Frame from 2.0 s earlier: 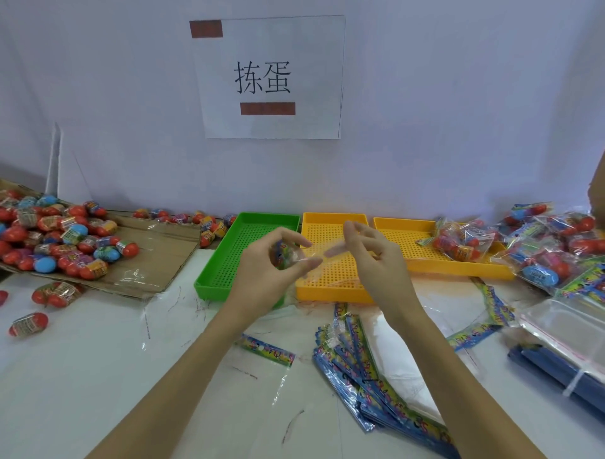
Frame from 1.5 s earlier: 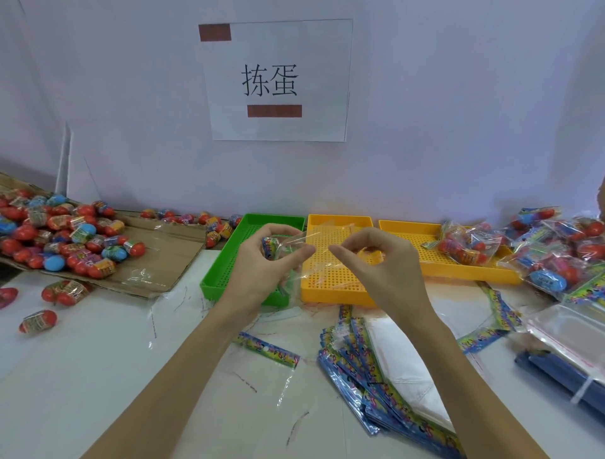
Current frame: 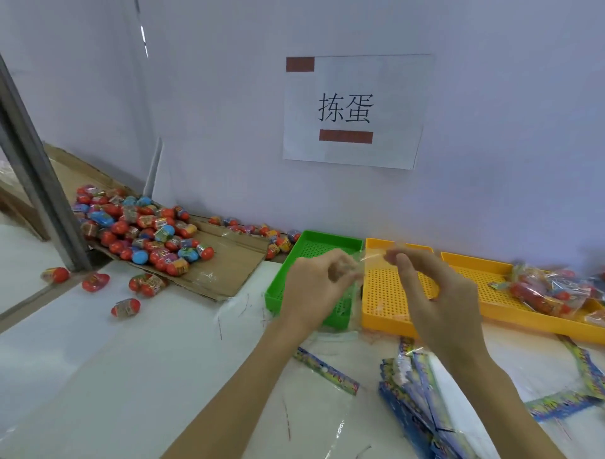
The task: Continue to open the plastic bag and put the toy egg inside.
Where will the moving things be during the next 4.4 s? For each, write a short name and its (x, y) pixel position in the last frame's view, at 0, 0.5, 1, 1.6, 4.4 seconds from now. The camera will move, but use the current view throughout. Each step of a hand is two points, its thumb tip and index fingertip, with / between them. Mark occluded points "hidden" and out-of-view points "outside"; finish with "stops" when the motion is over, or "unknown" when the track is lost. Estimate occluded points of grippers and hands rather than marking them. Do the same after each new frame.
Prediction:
clear plastic bag with colorful header: (357, 274) (329, 252) (326, 250) (343, 286) (335, 284)
red toy egg with printed wrap: (202, 251) (202, 251) (228, 230) (384, 241) hidden
red toy egg with yellow wrap: (177, 267) (177, 267) (177, 267) (177, 267) (378, 237)
left hand: (367, 272)/(354, 266) (333, 262)/(322, 258) (321, 259)/(313, 258) (362, 279)/(351, 261) (352, 271)/(344, 257)

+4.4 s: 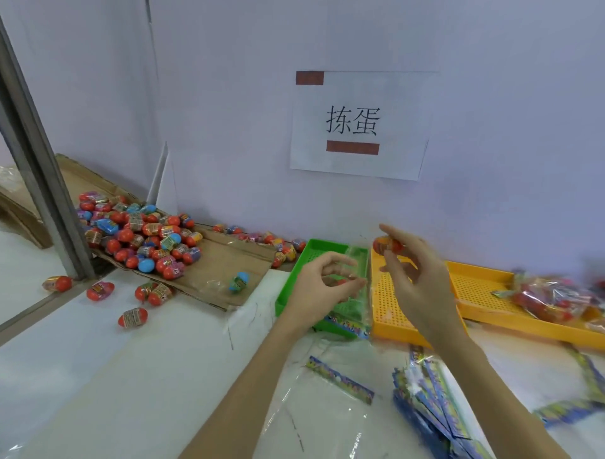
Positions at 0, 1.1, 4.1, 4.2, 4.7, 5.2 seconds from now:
clear plastic bag with colorful header: (350, 293) (364, 309) stops
red toy egg with yellow wrap: (389, 246) (365, 289) (369, 309) (370, 308) (363, 312) (363, 310)
blue toy egg: (238, 282) (238, 282) (380, 245) (405, 247) (393, 269) (400, 267)
left hand: (368, 281)/(359, 266) (386, 295)/(380, 269) (374, 278)/(366, 266) (375, 278)/(368, 264) (384, 282)/(382, 264) (373, 270)/(373, 262)
right hand: (389, 255)/(384, 227) (380, 301)/(387, 275) (380, 258)/(385, 238) (408, 254)/(408, 239) (409, 265)/(406, 260) (406, 268)/(413, 256)

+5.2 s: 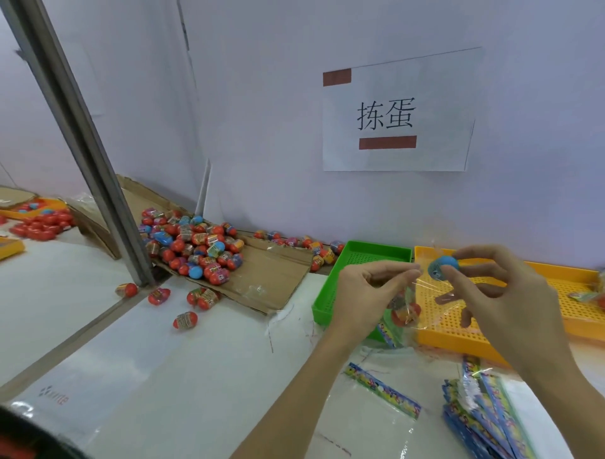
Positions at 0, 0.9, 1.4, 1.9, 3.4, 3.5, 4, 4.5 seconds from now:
clear plastic bag with colorful header: (402, 310) (402, 330) (397, 334) (396, 329) (415, 314) (416, 314) (443, 332) (452, 357)
red toy egg with printed wrap: hidden hidden hidden hidden (406, 321) (407, 322) (431, 347) (443, 370)
red toy egg with yellow wrap: (406, 314) (412, 340) (410, 332) (408, 325) (429, 329) (430, 331) (461, 351) (472, 376)
blue toy egg: (442, 268) (414, 292) hidden hidden (404, 294) (405, 295) (422, 317) (436, 340)
red toy egg with orange wrap: hidden hidden hidden (328, 227) (425, 302) (426, 303) (447, 320) (459, 347)
left hand: (412, 272)/(411, 264) (429, 299)/(420, 281) (374, 294)/(366, 293) (383, 291)/(380, 278) (415, 271)/(414, 270) (412, 268)/(415, 275) (423, 279)/(425, 286) (426, 284)/(441, 293)
right hand: (448, 270)/(457, 256) (433, 280)/(420, 281) (317, 245)/(310, 239) (326, 235)/(321, 227) (443, 271)/(445, 265) (451, 277)/(444, 281) (471, 279)/(454, 284) (434, 290)/(430, 281)

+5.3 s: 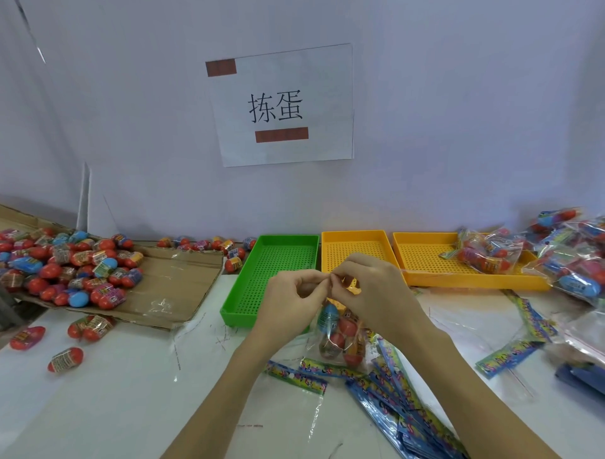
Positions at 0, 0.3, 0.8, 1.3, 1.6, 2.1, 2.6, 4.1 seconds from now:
clear plastic bag with colorful header: (338, 336) (338, 337) (334, 337) (325, 315) (325, 315) (326, 308) (331, 305) (337, 305)
red toy egg with printed wrap: (332, 344) (332, 346) (327, 344) (317, 324) (317, 325) (318, 318) (322, 316) (328, 314)
red toy egg with yellow wrap: (354, 350) (354, 352) (350, 352) (338, 327) (338, 327) (339, 319) (344, 316) (350, 311)
blue toy egg: (328, 319) (328, 321) (325, 318) (311, 301) (311, 300) (312, 295) (316, 293) (320, 291)
red toy egg with orange wrap: (348, 325) (349, 325) (346, 323) (332, 301) (331, 300) (332, 293) (337, 291) (339, 287)
left hand: (328, 281)/(339, 280) (326, 282)/(337, 283) (325, 281)/(340, 280) (301, 272)/(312, 269) (301, 271)/(311, 266) (299, 265)/(310, 262) (304, 260)/(306, 261) (310, 279)/(310, 270)
right hand: (335, 278)/(335, 281) (339, 271)/(338, 271) (335, 273)/(331, 273) (432, 258)/(432, 258) (423, 255)/(424, 257) (409, 251)/(394, 245) (348, 262)/(346, 259) (355, 271)/(350, 267)

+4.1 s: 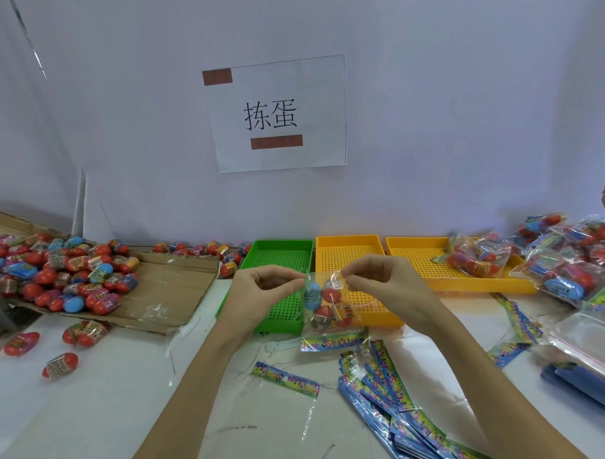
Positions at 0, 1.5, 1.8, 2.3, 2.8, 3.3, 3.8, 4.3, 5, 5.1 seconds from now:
clear plastic bag with colorful header: (330, 309) (323, 303) (327, 305) (324, 289) (328, 290) (328, 299) (323, 286) (302, 272) (324, 290) (324, 286)
red toy egg with printed wrap: (321, 317) (325, 309) (330, 317) (314, 296) (318, 300) (323, 308) (329, 292) (318, 271) (315, 285) (313, 284)
red toy egg with yellow wrap: (342, 314) (331, 290) (343, 299) (335, 297) (340, 295) (338, 293) (329, 271) (310, 256) (310, 301) (309, 298)
blue toy egg: (313, 295) (302, 304) (305, 304) (309, 272) (309, 277) (306, 297) (307, 301) (300, 289) (328, 278) (333, 277)
red toy egg with orange wrap: (332, 291) (308, 288) (319, 290) (329, 272) (328, 272) (319, 285) (306, 281) (291, 272) (337, 301) (334, 298)
left hand: (303, 283)/(303, 274) (306, 264)/(306, 266) (308, 260)/(306, 260) (305, 267)/(307, 261) (300, 259)/(307, 261) (312, 264)/(312, 266) (295, 263)/(294, 263) (282, 260)/(278, 260) (313, 263)/(317, 269) (310, 262)/(312, 271)
right hand: (347, 275)/(343, 271) (325, 265)/(322, 267) (327, 268)/(328, 272) (338, 256)/(335, 265) (343, 251)/(337, 261) (332, 257)/(327, 255) (344, 256)/(347, 270) (332, 258)/(330, 262) (328, 267)/(323, 271) (335, 259)/(323, 265)

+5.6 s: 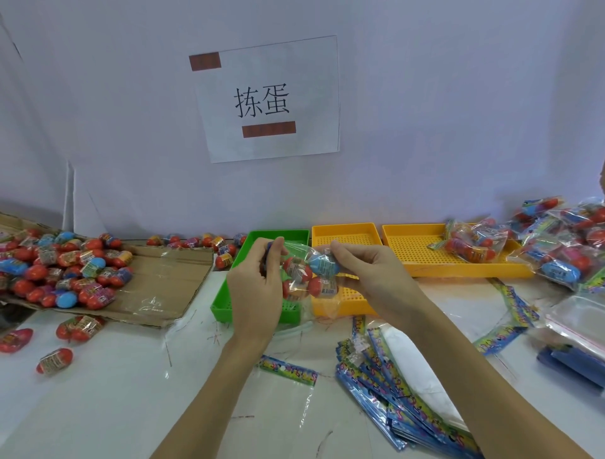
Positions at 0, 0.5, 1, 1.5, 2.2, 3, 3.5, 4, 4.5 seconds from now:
clear plastic bag with colorful header: (304, 273) (300, 271) (300, 262) (312, 267) (316, 273) (307, 276) (312, 272) (313, 273) (576, 205)
red toy egg with printed wrap: (297, 270) (289, 269) (297, 263) (304, 257) (319, 283) (298, 284) (317, 283) (315, 284) hidden
red toy egg with yellow wrap: (293, 289) (286, 287) (294, 282) (302, 276) (305, 266) (318, 279) (322, 262) (321, 264) hidden
blue toy egg: (323, 265) (317, 265) (322, 261) (328, 285) (340, 274) (311, 255) (298, 257) (298, 257) hidden
red toy egg with orange wrap: (321, 287) (314, 286) (300, 261) (326, 262) (327, 256) (292, 261) (291, 279) (289, 278) hidden
left hand: (277, 239)/(288, 253) (272, 239)/(279, 254) (263, 230)/(304, 254) (297, 248)/(297, 250) (282, 236)/(283, 245) (274, 244)/(280, 252) (284, 243)/(294, 251) (277, 240)/(290, 246) (279, 248)/(293, 266)
right hand: (334, 244)/(318, 250) (331, 242)/(320, 251) (323, 256)/(317, 246) (334, 249)/(325, 253) (334, 243)/(327, 251) (326, 248)/(315, 256) (324, 253)/(324, 285) (331, 265)/(327, 284) (378, 226)/(364, 229)

